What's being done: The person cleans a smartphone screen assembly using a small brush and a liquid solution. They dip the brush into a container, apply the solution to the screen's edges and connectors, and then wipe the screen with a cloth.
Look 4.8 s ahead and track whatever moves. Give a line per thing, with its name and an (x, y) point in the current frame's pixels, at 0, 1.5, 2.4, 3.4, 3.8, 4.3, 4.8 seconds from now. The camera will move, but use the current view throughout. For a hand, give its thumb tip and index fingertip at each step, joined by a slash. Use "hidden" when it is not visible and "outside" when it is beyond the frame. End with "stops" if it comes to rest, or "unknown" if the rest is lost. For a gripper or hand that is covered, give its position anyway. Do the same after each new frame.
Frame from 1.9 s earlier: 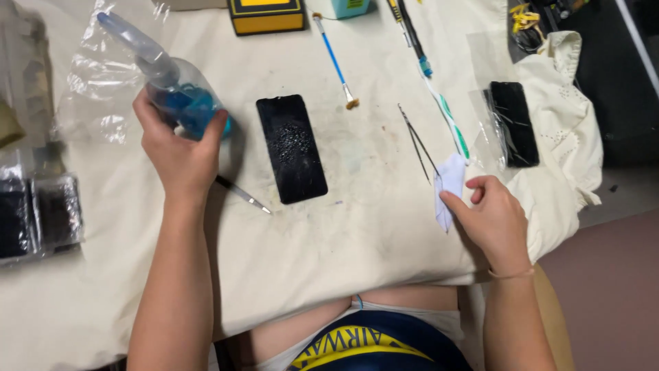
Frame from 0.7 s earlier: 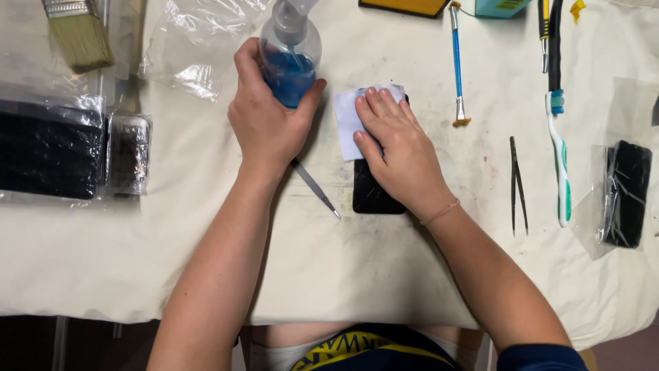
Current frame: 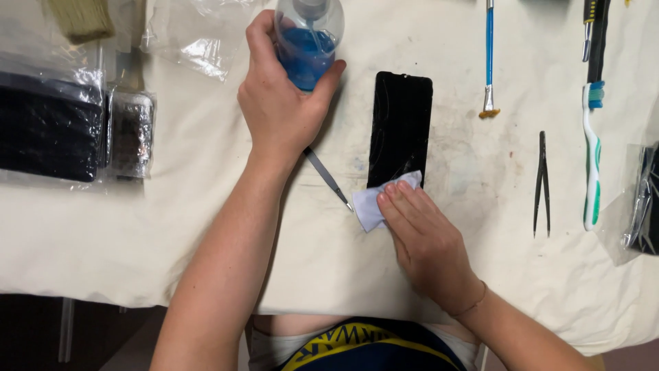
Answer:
small white cloth: (384, 199) (400, 213) (382, 196) (381, 154) (386, 118) (378, 90) (403, 94)
right hand: (392, 216)/(377, 196) (434, 219)/(398, 198) (411, 191)/(376, 180) (414, 154)/(375, 139) (419, 131)/(382, 109) (414, 112)/(374, 85) (430, 116)/(389, 89)

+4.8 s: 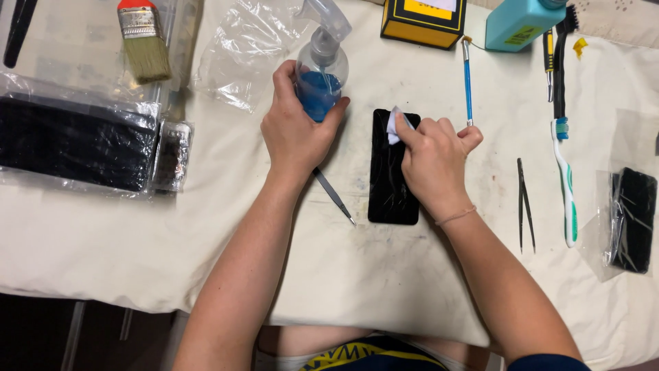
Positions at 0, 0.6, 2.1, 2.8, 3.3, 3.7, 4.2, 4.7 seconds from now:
small white cloth: (397, 127) (414, 129) (418, 169) (408, 224) (394, 153) (371, 169) (376, 213) (373, 114)
left hand: (344, 101)/(296, 68) (344, 101)/(298, 70) (344, 103)/(298, 72) (346, 102)/(299, 70) (342, 98)/(295, 57) (341, 98)/(300, 53) (327, 109)/(288, 47) (310, 111)/(290, 52)
right hand: (421, 145)/(386, 122) (442, 152)/(407, 126) (446, 181)/(414, 163) (416, 246)/(403, 213) (381, 177)/(398, 131) (343, 215)/(371, 145) (346, 255)/(379, 190) (352, 140)/(374, 92)

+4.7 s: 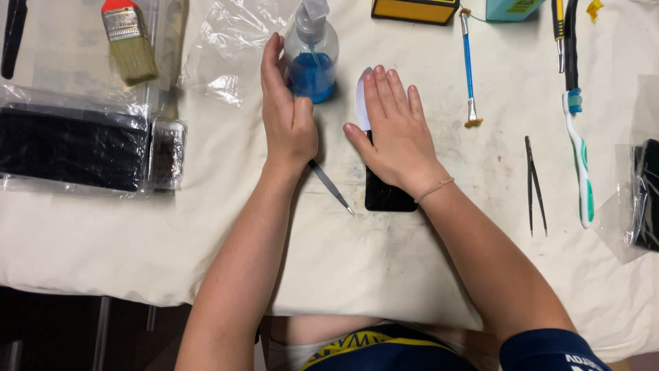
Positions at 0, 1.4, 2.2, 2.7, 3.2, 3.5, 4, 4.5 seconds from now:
small white cloth: (367, 100) (367, 111) (373, 202) (375, 170) (379, 112) (399, 130) (400, 216) (376, 158)
left hand: (300, 100)/(275, 40) (327, 89)/(282, 44) (318, 94)/(246, 76) (332, 96)/(257, 55) (311, 107)/(252, 54) (312, 103)/(250, 51) (306, 116)/(248, 59) (315, 154)/(309, 113)
right hand: (347, 127)/(367, 77) (375, 133)/(373, 89) (381, 235)/(367, 182) (381, 198)/(369, 150) (384, 134)/(381, 88) (401, 162)/(399, 109) (402, 255)/(391, 202) (374, 194)/(359, 147)

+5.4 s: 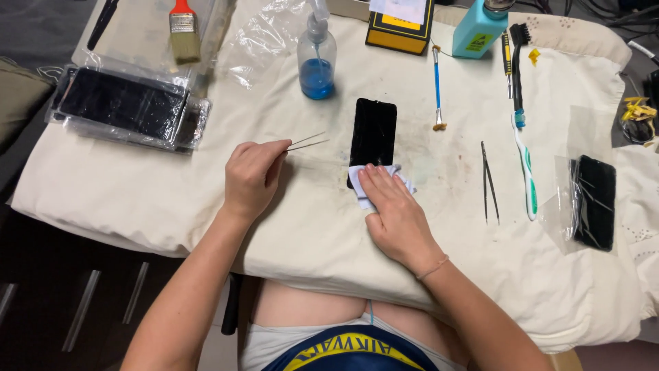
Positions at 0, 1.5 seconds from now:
small white cloth: (372, 184) (476, 116)
silver tweezers: (297, 145) (453, 111)
left hand: (280, 152)/(287, 144) (425, 162)/(413, 126)
right hand: (377, 212)/(359, 171) (450, 116)/(440, 116)

